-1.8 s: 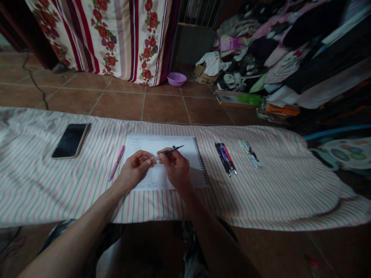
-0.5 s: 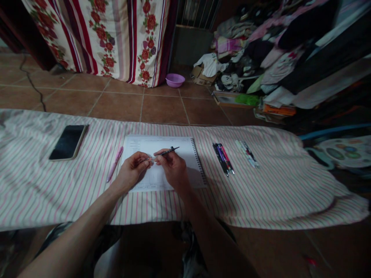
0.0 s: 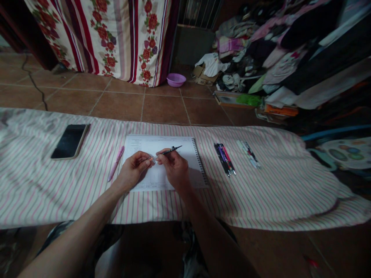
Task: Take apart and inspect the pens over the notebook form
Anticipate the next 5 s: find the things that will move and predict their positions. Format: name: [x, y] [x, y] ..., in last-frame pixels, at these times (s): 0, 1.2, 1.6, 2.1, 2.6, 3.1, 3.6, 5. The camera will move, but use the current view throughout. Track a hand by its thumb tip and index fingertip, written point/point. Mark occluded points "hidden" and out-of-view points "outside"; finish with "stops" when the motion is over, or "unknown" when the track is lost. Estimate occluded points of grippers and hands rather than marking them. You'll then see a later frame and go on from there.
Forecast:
thin black pen refill: [170, 151] [171, 151] [177, 148] [174, 150] [159, 153] [158, 152] [164, 150] [165, 149]
left hand: [153, 162]/[150, 161] [153, 161]/[151, 160] [153, 160]/[151, 159] [152, 160]/[150, 158] [148, 160]/[149, 157] [147, 160]/[149, 159] [141, 160]/[146, 158] [147, 160]/[147, 159]
right hand: [160, 155]/[159, 155] [161, 155]/[159, 155] [165, 152]/[163, 152] [163, 156]/[161, 156] [152, 162]/[153, 160] [153, 160]/[154, 162] [158, 158]/[158, 161] [158, 157]/[158, 159]

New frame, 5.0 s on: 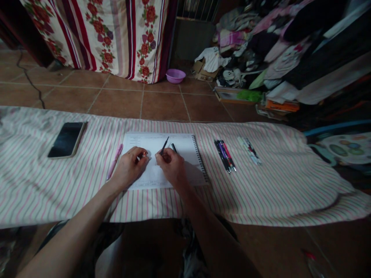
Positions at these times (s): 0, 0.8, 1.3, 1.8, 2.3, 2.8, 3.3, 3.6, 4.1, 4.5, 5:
thin black pen refill: [164, 147] [165, 147] [164, 147] [164, 149] [168, 149] [170, 150] [170, 150] [170, 150] [171, 150] stops

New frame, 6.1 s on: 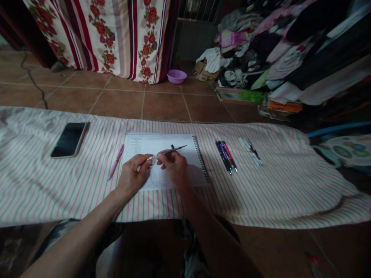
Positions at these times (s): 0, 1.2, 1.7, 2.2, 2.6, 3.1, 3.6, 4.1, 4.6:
thin black pen refill: [174, 150] [168, 147] [169, 150] [165, 149] [166, 150] [165, 150] [164, 148] [168, 150] [168, 150]
left hand: [150, 161]/[154, 158] [154, 161]/[155, 164] [152, 163]/[154, 163] [154, 161]/[152, 167] [155, 161]/[154, 165] [154, 162]/[153, 168] [153, 160]/[152, 165] [153, 161]/[152, 162] [151, 161]/[152, 159]
right hand: [158, 154]/[159, 155] [155, 156]/[154, 157] [155, 155]/[155, 158] [153, 157]/[151, 155] [156, 154]/[156, 155] [155, 156]/[153, 155] [155, 157]/[152, 153] [153, 157]/[152, 156] [153, 155]/[153, 157]

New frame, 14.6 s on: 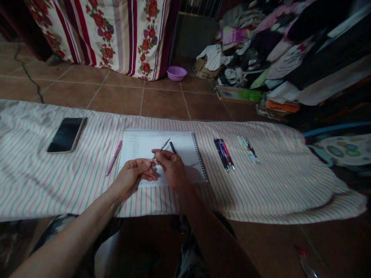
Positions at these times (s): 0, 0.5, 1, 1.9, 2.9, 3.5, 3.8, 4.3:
thin black pen refill: [162, 148] [161, 148] [161, 149] [158, 146] [151, 144] [153, 148] [155, 150] [160, 155]
small clear and silver pen tip section: [152, 160] [151, 159] [149, 159] [149, 157] [142, 155] [141, 157] [144, 158] [147, 162]
black pen barrel: [173, 149] [173, 149] [173, 149] [173, 149] [174, 148] [180, 144] [185, 144] [187, 145]
left hand: [155, 161]/[153, 168] [154, 161]/[153, 166] [156, 161]/[153, 164] [152, 159]/[150, 165] [148, 156]/[144, 159] [147, 158]/[144, 162] [148, 160]/[145, 163] [151, 163]/[149, 167]
right hand: [156, 153]/[152, 153] [156, 151]/[151, 152] [153, 153]/[152, 158] [153, 153]/[149, 151] [177, 153]/[176, 152] [183, 146]/[186, 144] [188, 143]/[189, 142] [189, 141]/[188, 141]

